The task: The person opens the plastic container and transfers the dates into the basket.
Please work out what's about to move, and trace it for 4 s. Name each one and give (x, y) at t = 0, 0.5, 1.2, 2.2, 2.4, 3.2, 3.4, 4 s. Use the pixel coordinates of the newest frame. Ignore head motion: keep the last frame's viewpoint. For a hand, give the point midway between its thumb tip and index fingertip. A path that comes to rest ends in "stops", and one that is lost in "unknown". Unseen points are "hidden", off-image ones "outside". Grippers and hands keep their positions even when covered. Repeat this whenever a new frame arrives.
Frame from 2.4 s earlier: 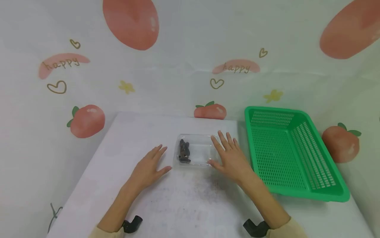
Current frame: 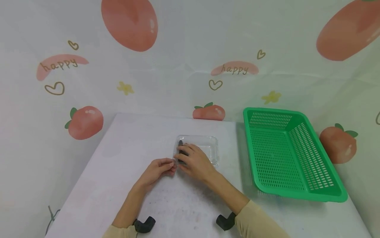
left hand: (173, 166) (173, 165) (173, 165) (173, 166) (175, 166) (175, 166) (174, 165) (175, 157)
right hand: (175, 162) (174, 163) (174, 161) (176, 148) (177, 142) (194, 129) (202, 125) (213, 120)

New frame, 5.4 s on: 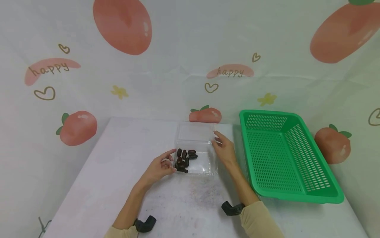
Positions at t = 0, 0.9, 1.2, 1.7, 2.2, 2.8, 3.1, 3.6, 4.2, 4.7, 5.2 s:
dark brown date: (193, 157) (193, 157) (193, 157) (193, 157) (192, 154) (190, 155) (189, 154) (188, 148) (194, 140) (219, 128) (238, 118)
right hand: (212, 136) (206, 142) (196, 148) (194, 154) (189, 157) (186, 158) (184, 157) (183, 150) (191, 141) (216, 129) (235, 118)

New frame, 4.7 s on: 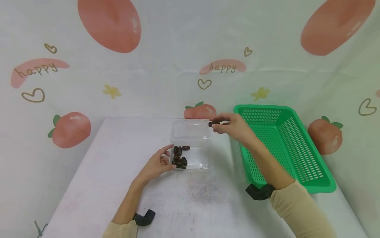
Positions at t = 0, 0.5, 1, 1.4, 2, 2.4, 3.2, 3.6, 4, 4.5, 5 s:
dark brown date: (213, 124) (231, 113) (244, 112) (246, 115) (245, 122) (244, 125) stops
right hand: (210, 125) (229, 113) (243, 112) (247, 115) (247, 122) (245, 125) (245, 126) (249, 120) (252, 113) (242, 109) (222, 112)

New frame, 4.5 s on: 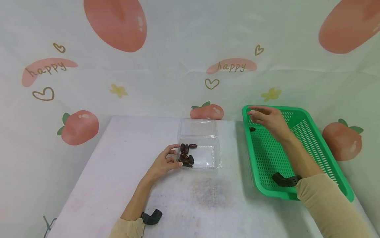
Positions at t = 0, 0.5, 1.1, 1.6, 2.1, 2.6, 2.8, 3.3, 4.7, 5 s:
dark brown date: (193, 146) (193, 146) (193, 146) (193, 146) (193, 146) (193, 146) (192, 146) (191, 147) (193, 137) (199, 132)
right hand: (251, 111) (230, 113) (208, 126) (198, 136) (194, 141) (195, 145) (195, 146) (192, 148) (192, 137) (198, 132)

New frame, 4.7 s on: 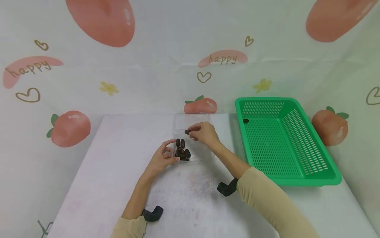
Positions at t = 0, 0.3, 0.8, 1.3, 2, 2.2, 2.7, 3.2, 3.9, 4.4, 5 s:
dark brown date: (188, 132) (193, 126) (206, 115) (227, 108) (248, 109) (250, 110) (255, 114) (257, 117) (253, 119) stops
right hand: (187, 132) (193, 126) (206, 115) (227, 106) (248, 108) (252, 110) (256, 113) (259, 116) (257, 120) (261, 116) (257, 108)

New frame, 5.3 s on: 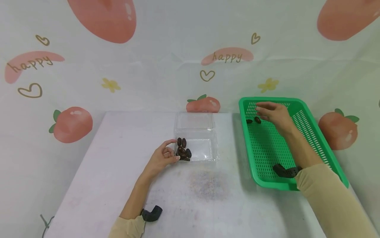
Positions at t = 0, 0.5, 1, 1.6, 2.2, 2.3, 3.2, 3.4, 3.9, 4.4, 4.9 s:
dark brown date: (189, 153) (189, 153) (189, 153) (189, 153) (189, 153) (189, 153) (188, 152) (188, 152) (190, 152) (189, 146) (192, 136)
right hand: (257, 107) (241, 107) (221, 114) (201, 125) (194, 141) (192, 144) (186, 153) (186, 154) (187, 155) (185, 147) (189, 137)

